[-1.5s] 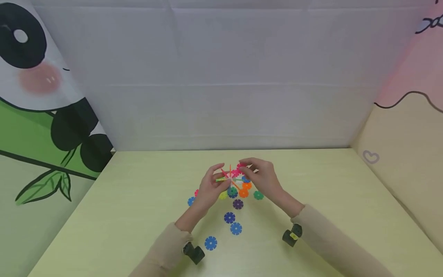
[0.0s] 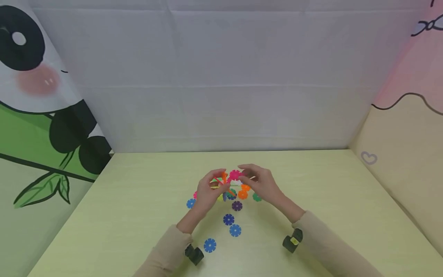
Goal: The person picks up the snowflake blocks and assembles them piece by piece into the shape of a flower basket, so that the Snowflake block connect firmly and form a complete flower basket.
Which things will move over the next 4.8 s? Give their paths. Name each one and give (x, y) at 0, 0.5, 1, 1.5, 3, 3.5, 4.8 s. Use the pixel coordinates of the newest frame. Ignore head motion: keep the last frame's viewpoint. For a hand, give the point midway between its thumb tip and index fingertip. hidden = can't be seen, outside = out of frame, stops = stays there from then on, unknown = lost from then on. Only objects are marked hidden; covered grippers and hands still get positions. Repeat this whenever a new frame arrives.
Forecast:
pink snowflake block: (235, 175) (224, 174) (226, 175) (229, 169) (231, 171) (231, 174) (220, 176)
light green snowflake block: hidden (267, 181) (268, 181) (251, 173) (240, 178) (242, 174) (232, 177)
left hand: (221, 176) (212, 178) (214, 179) (217, 175) (221, 176) (226, 177) (218, 179)
right hand: (233, 173) (260, 180) (262, 181) (245, 173) (233, 177) (235, 173) (255, 185)

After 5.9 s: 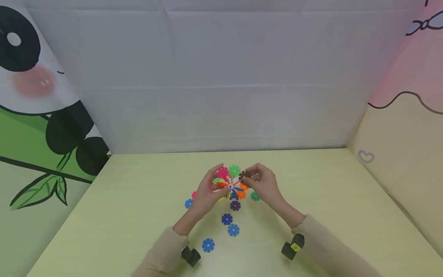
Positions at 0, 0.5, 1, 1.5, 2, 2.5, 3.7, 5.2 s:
multicolored snowflake block assembly: (230, 185) (226, 182) (226, 183) (225, 183) (219, 183) (219, 183) (225, 179) (232, 186)
pink snowflake block: (223, 172) (219, 175) (217, 176) (218, 178) (210, 177) (210, 177) (214, 173) (217, 189)
light green snowflake block: (235, 171) (229, 172) (228, 174) (230, 176) (221, 174) (221, 174) (225, 168) (223, 179)
brown snowflake block: (244, 175) (239, 175) (237, 177) (237, 177) (230, 177) (230, 177) (234, 171) (232, 173)
dark green snowflake block: (255, 196) (255, 196) (255, 196) (255, 196) (255, 196) (255, 196) (242, 181) (242, 177)
right hand: (238, 176) (233, 175) (232, 177) (229, 178) (244, 186) (250, 195) (235, 179) (237, 174)

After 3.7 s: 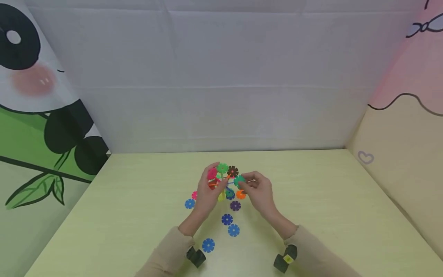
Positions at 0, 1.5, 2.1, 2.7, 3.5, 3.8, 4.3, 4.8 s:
multicolored snowflake block assembly: (223, 180) (231, 188) (226, 193) (203, 188) (215, 184) (223, 185) (225, 185) (224, 181)
pink snowflake block: (212, 174) (215, 190) (213, 198) (192, 194) (202, 189) (209, 191) (212, 191) (212, 187)
light green snowflake block: (223, 168) (222, 180) (215, 188) (192, 184) (202, 180) (209, 181) (213, 181) (213, 179)
brown snowflake block: (233, 172) (231, 174) (221, 180) (198, 176) (208, 171) (216, 171) stops
dark green snowflake block: (239, 182) (240, 178) (233, 181) (210, 176) (220, 169) (228, 170) stops
blue snowflake block: (234, 230) (234, 230) (234, 230) (233, 231) (240, 197) (243, 177) (240, 178) (238, 175)
left hand: (218, 171) (219, 177) (218, 186) (198, 182) (207, 178) (214, 178) (217, 179) (217, 172)
right hand: (233, 180) (236, 176) (231, 181) (226, 230) (234, 197) (238, 175) (235, 177) (233, 175)

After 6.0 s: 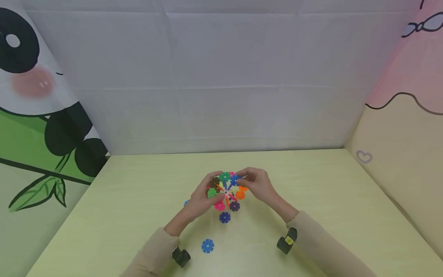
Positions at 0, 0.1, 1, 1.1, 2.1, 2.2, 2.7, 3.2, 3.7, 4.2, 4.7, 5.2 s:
multicolored snowflake block assembly: (226, 191) (225, 191) (205, 189) (206, 189) (223, 186) (223, 186) (224, 184) (223, 181) (224, 183) (223, 184) (225, 187) (224, 188)
pink snowflake block: (220, 205) (220, 206) (200, 202) (201, 203) (219, 201) (220, 201) (221, 200) (221, 197) (222, 199) (222, 199) (225, 203) (223, 205)
light green snowflake block: (213, 192) (211, 192) (191, 191) (191, 192) (208, 190) (209, 190) (209, 190) (208, 188) (210, 190) (209, 189) (215, 201) (216, 202)
brown snowflake block: (215, 182) (214, 183) (193, 182) (193, 182) (208, 180) (209, 180) (209, 180) (207, 178) (209, 180) (209, 179) (210, 186) (210, 187)
dark green snowflake block: (224, 177) (225, 178) (204, 175) (204, 176) (218, 172) (219, 172) (218, 171) (216, 168) (218, 170) (218, 171) (217, 175) (217, 177)
blue snowflake block: (234, 180) (234, 181) (214, 178) (215, 178) (230, 173) (230, 173) (230, 171) (228, 168) (230, 169) (229, 169) (228, 172) (227, 173)
purple snowflake block: (235, 206) (235, 206) (235, 206) (235, 206) (240, 178) (240, 178) (240, 179) (241, 172) (241, 174) (238, 176) stops
left hand: (218, 183) (218, 183) (197, 180) (197, 180) (213, 178) (213, 178) (213, 176) (211, 174) (213, 176) (213, 177) (217, 176) (217, 178)
right hand: (230, 179) (229, 179) (229, 206) (229, 206) (234, 178) (234, 178) (234, 176) (236, 170) (235, 172) (233, 174) (231, 174) (231, 177)

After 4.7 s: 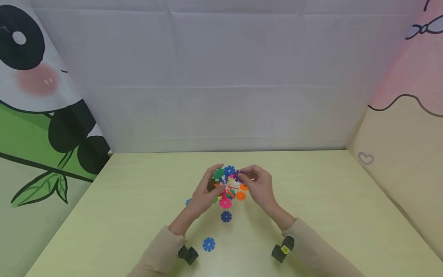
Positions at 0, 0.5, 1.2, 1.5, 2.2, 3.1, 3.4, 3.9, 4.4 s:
multicolored snowflake block assembly: (226, 186) (225, 187) (226, 190) (227, 191) (222, 194) (212, 191) (218, 189) (225, 184) (224, 184)
pink snowflake block: (226, 202) (224, 204) (225, 207) (228, 208) (229, 211) (218, 206) (224, 203) (233, 197) (232, 197)
light green snowflake block: (216, 200) (217, 201) (218, 202) (218, 203) (217, 210) (207, 206) (212, 204) (221, 199) (221, 199)
brown snowflake block: (211, 185) (211, 186) (213, 188) (214, 189) (208, 196) (198, 193) (203, 191) (210, 187) (210, 187)
dark green snowflake block: (219, 175) (218, 176) (221, 179) (221, 179) (211, 187) (200, 184) (205, 182) (211, 178) (211, 178)
blue snowflake block: (230, 171) (228, 173) (230, 176) (231, 175) (219, 180) (208, 178) (213, 175) (218, 170) (217, 170)
purple snowflake block: (238, 176) (237, 177) (238, 181) (238, 181) (231, 182) (220, 179) (224, 175) (230, 169) (229, 169)
orange snowflake block: (241, 195) (241, 195) (241, 195) (241, 195) (241, 195) (242, 195) (243, 190) (242, 175) (240, 175)
left hand: (218, 175) (219, 177) (221, 180) (220, 180) (215, 186) (205, 182) (208, 179) (214, 175) (214, 175)
right hand: (232, 174) (232, 177) (232, 180) (233, 179) (231, 181) (235, 194) (237, 188) (236, 175) (235, 175)

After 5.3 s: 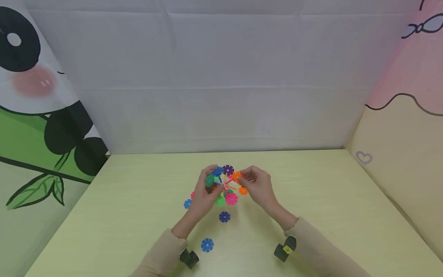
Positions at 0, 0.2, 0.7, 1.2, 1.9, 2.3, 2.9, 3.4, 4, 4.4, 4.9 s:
multicolored snowflake block assembly: (223, 185) (222, 185) (224, 187) (225, 195) (212, 195) (210, 195) (218, 191) (222, 190) stops
light green snowflake block: (220, 202) (219, 202) (222, 203) (230, 211) (219, 209) (216, 209) (226, 205) (230, 205) stops
brown snowflake block: (209, 189) (209, 190) (214, 201) (219, 212) (207, 210) (205, 210) (214, 207) (218, 206) stops
dark green snowflake block: (210, 180) (209, 181) (212, 184) (211, 198) (198, 197) (196, 198) (203, 195) (208, 195) (206, 196) (208, 196) (210, 195)
blue snowflake block: (217, 172) (216, 172) (218, 175) (212, 188) (200, 188) (197, 188) (204, 185) (208, 185) stops
purple snowflake block: (228, 170) (227, 171) (228, 172) (221, 180) (209, 180) (206, 181) (213, 176) (217, 175) (217, 177) (219, 177) (221, 177)
orange snowflake block: (237, 177) (235, 178) (236, 179) (232, 182) (220, 181) (218, 182) (224, 176) (229, 175) stops
orange snowflake block: (243, 190) (243, 190) (243, 190) (243, 190) (244, 190) (244, 190) (240, 182) (237, 183) stops
left hand: (215, 175) (215, 176) (214, 177) (218, 187) (206, 186) (203, 186) (210, 183) (214, 182) stops
right hand: (232, 177) (230, 178) (230, 178) (228, 181) (236, 189) (237, 191) (234, 180) (231, 181) stops

